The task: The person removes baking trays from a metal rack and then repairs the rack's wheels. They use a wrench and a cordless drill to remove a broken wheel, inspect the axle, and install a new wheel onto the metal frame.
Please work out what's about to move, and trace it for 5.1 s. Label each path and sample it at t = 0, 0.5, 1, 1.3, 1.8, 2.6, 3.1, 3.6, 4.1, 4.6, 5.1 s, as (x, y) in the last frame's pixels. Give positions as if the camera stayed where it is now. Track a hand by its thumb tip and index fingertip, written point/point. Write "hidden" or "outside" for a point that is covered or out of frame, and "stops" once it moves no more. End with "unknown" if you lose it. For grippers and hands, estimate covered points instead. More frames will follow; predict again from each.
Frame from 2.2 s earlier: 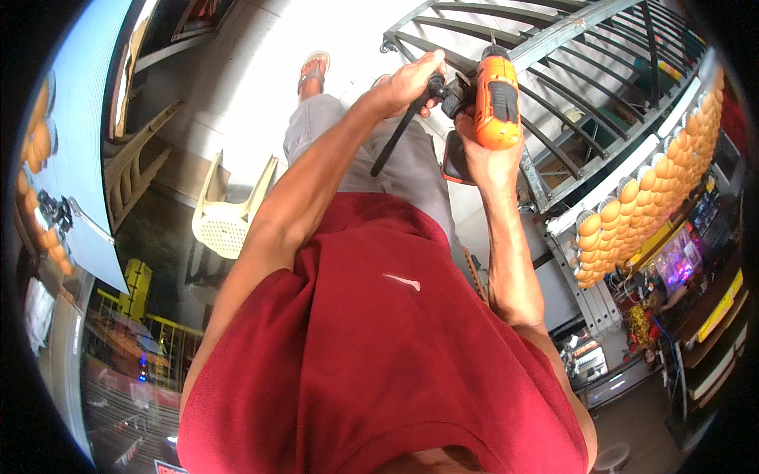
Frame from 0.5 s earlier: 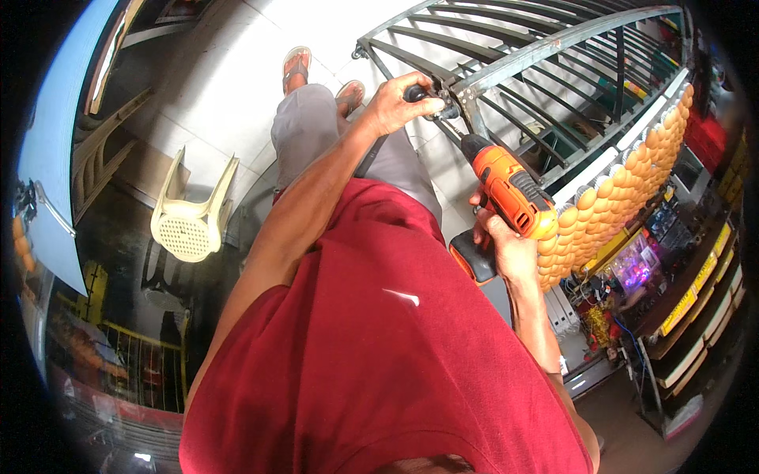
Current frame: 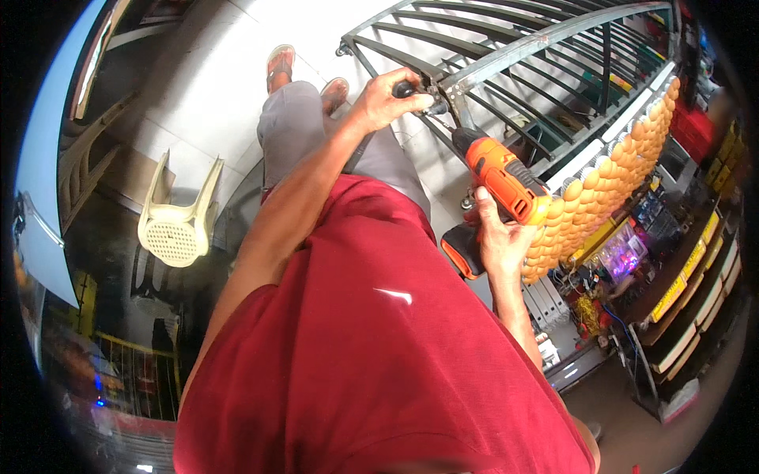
orange cordless drill: (504, 182) (501, 186) (499, 186) (502, 185) (506, 194) (504, 203) (506, 205) (507, 204) (517, 206) (456, 48) (122, 27)
black ratchet wrench: (382, 116) (396, 94) (396, 92) (400, 92) (402, 89) (404, 87) (402, 85) (403, 85) (411, 101) (307, 126) (61, 315)
black swivel caster wheel: (435, 103) (435, 102) (433, 100) (435, 99) (435, 97) (437, 98) (436, 95) (436, 96) (444, 106) (433, 142) (433, 142)
left hand: (429, 100)/(420, 90) (430, 101)/(421, 88) (428, 101)/(418, 89) (429, 98)/(419, 88) (427, 101)/(415, 91) (429, 99)/(414, 88) (427, 95)/(412, 85) (427, 98)/(413, 88) (435, 115)/(423, 102) (335, 123)/(314, 124) (54, 307)/(54, 304)
right hand: (478, 194)/(491, 180) (471, 203)/(470, 191) (469, 200)/(469, 187) (470, 201)/(467, 185) (467, 216)/(469, 191) (465, 203)/(468, 182) (467, 206)/(469, 191) (466, 208)/(467, 201) (494, 215)/(497, 193) (343, 230)/(331, 105) unknown

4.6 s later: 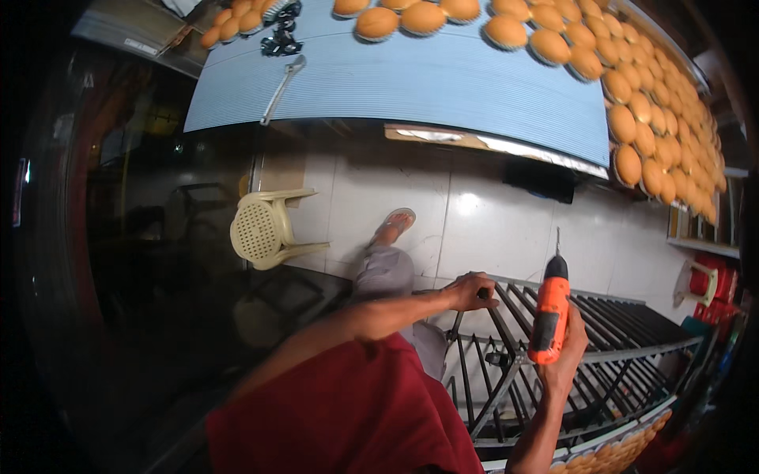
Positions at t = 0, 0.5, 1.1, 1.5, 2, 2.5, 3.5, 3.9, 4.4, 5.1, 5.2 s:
orange cordless drill: (550, 314) (455, 122) (449, 104) (471, 71) stops
black ratchet wrench: (483, 294) (259, 114) (199, 135) (225, 75) (228, 79) (236, 72) (527, 297) (481, 317) (490, 330) (495, 341) (496, 341)
small silver combination wrench: hidden hidden hidden hidden (237, 46) (234, 50) (537, 378) (524, 309) (523, 354) (496, 348) (499, 346)
black swivel caster wheel: (498, 358) (498, 358) (498, 358) (498, 358) (498, 358) (498, 358) (498, 358) (506, 344) (515, 331) (512, 329) (509, 327)
left hand: (495, 304)/(484, 296) (276, 110)/(277, 108) (215, 103)/(214, 108) (233, 75)/(233, 77) (234, 75)/(232, 75) (242, 68)/(239, 67) (564, 273)/(565, 274) (519, 292)/(515, 296) (529, 322)/(526, 323) (521, 337)/(517, 326) (519, 333)/(517, 322)
right hand: (539, 325)/(558, 302) (420, 96)/(415, 70) (379, 66)/(379, 35) (245, 44)/(242, 39) (236, 34)/(243, 31) (233, 40)/(230, 41) (522, 378)/(530, 378) (517, 320)/(523, 321) (522, 340)/(523, 341) (494, 338)/(503, 345) (494, 337)/(504, 344)

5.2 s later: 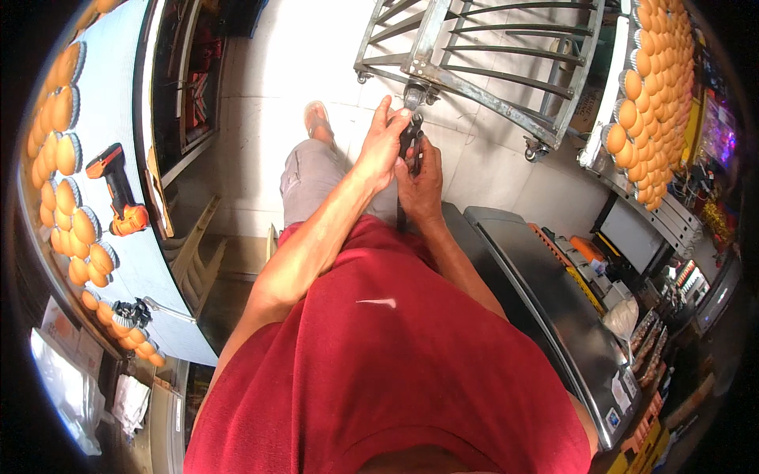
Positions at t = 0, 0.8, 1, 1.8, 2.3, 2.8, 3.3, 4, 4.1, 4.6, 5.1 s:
black ratchet wrench: (408, 152) (408, 166) (428, 170) (440, 121) (435, 122) (434, 124) (440, 125) (457, 152) (449, 154) (413, 158) (444, 110)
small silver combination wrench: (417, 148) hidden hidden (390, 139) (385, 120) (386, 119) (394, 137) (404, 162) (401, 163) (382, 158) (391, 150)
left hand: (404, 114)/(396, 101) (395, 135)/(402, 127) (396, 136)/(398, 126) (393, 124)/(395, 116) (392, 121)/(390, 112) (394, 117)/(393, 109) (417, 129)/(408, 102) (432, 118)/(418, 112) (429, 117)/(416, 110) (412, 105)/(407, 99) (418, 79)/(409, 94)
right hand: (397, 160)/(420, 134) (404, 159)/(398, 152) (419, 157)/(415, 154) (419, 120)/(426, 110) (411, 119)/(417, 112) (413, 121)/(418, 115) (420, 127)/(425, 118) (442, 122)/(449, 134) (436, 118)/(445, 134) (435, 100)/(426, 118) (425, 111)/(436, 114)

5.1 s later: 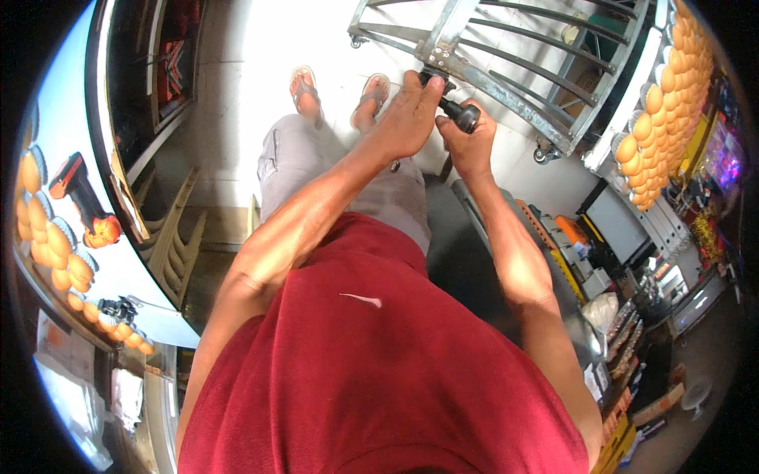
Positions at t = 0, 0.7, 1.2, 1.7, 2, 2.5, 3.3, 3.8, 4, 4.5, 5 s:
black ratchet wrench: (464, 118) (472, 121) (480, 133) (468, 156) (474, 127) (475, 127) (460, 165) (460, 161) (472, 129) (469, 124) (457, 153)
small silver combination wrench: (396, 162) hidden hidden hidden hidden hidden hidden hidden hidden (373, 151) (407, 182)
black swivel caster wheel: (434, 83) (444, 84) (442, 86) (440, 90) (446, 89) (448, 89) (441, 86) (441, 88) (440, 89) (436, 87) (434, 91)
left hand: (437, 79)/(421, 91) (441, 75)/(428, 92) (443, 78)/(430, 91) (440, 83)/(424, 94) (452, 85)/(429, 97) (456, 87)/(431, 98) (456, 92)/(425, 100) (460, 96)/(427, 103) (460, 96)/(427, 104) (457, 96)/(422, 102) (431, 99)/(423, 100)
right hand: (440, 117)/(454, 122) (454, 128)/(470, 126) (456, 128)/(464, 132) (450, 135)/(466, 137) (461, 128)/(471, 125) (461, 135)/(471, 126) (448, 138)/(457, 131) (447, 142)/(455, 132) (456, 133)/(466, 122) (452, 131)/(462, 117) (451, 126)/(454, 124)

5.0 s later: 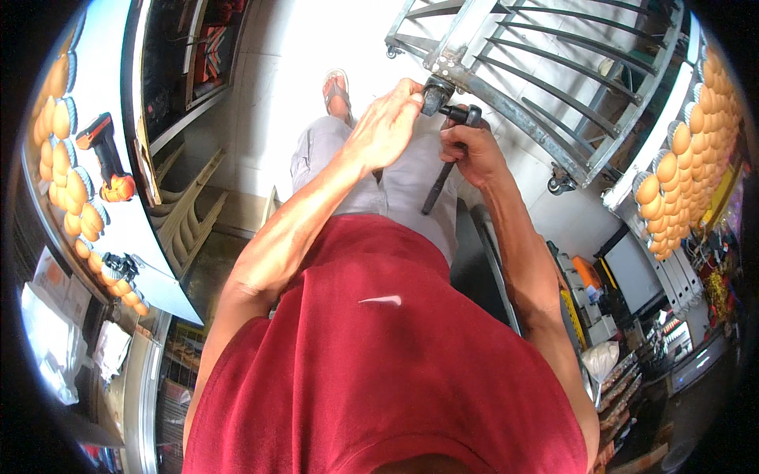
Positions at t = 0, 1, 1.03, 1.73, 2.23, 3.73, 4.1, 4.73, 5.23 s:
orange cordless drill: (109, 162) (109, 162) (109, 162) (109, 162) (109, 162) (109, 162) (143, 154) (448, 153) (449, 107)
black ratchet wrench: (449, 158) (442, 150) (441, 144) (442, 145) (420, 142) (166, 314) (169, 284) (363, 190) (436, 195)
small silver combination wrench: (381, 173) (375, 166) (375, 166) (374, 127) (373, 100) (148, 248) (148, 248) (148, 248) hidden
black swivel caster wheel: (435, 95) (433, 93) (433, 93) (433, 93) (421, 89) hidden hidden (408, 135) (423, 140)
left hand: (423, 98)/(419, 101) (413, 91)/(411, 88) (413, 92)/(411, 88) (421, 96)/(417, 90) (414, 111)/(398, 87) (145, 310)/(144, 288) (157, 280)/(158, 269) (373, 159)/(376, 136) (414, 146)/(442, 136)
right hand: (446, 129)/(450, 128) (445, 114)/(444, 115) (444, 115)/(445, 114) (445, 116)/(448, 110) (459, 84)/(421, 95) (162, 310)/(161, 308) (123, 234)/(116, 235) (330, 256)/(335, 181) (402, 190)/(385, 145)

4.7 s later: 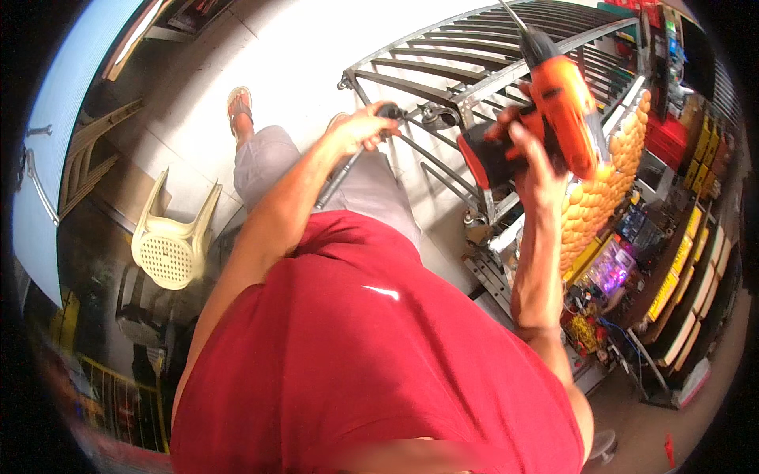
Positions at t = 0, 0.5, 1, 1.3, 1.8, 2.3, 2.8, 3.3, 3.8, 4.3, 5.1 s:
orange cordless drill: (555, 114) (506, 108) (470, 101) (475, 112) (475, 116) (491, 127) (490, 123) (511, 136) (488, 126) (520, 171) (517, 161)
black ratchet wrench: (358, 152) (420, 178) (402, 176) (399, 169) (395, 153) (430, 107) (429, 92) (425, 96) (426, 91) (401, 117) (400, 120)
left hand: (397, 122)/(396, 109) (423, 130)/(442, 132) (421, 130)/(428, 119) (410, 113)/(418, 107) (419, 108)/(421, 98) (453, 132)/(440, 90) (447, 119)/(439, 79) (449, 123)/(435, 87) (438, 124)/(436, 88) (446, 112)/(442, 88) (444, 112)/(440, 90)
right hand: (512, 129)/(522, 91) (489, 132)/(480, 102) (458, 127)/(446, 105) (463, 136)/(452, 115) (462, 139)/(451, 118) (473, 145)/(466, 123) (466, 137)/(463, 118) (486, 144)/(487, 123) (463, 134)/(465, 115) (501, 193)/(503, 183) (497, 179)/(495, 169)

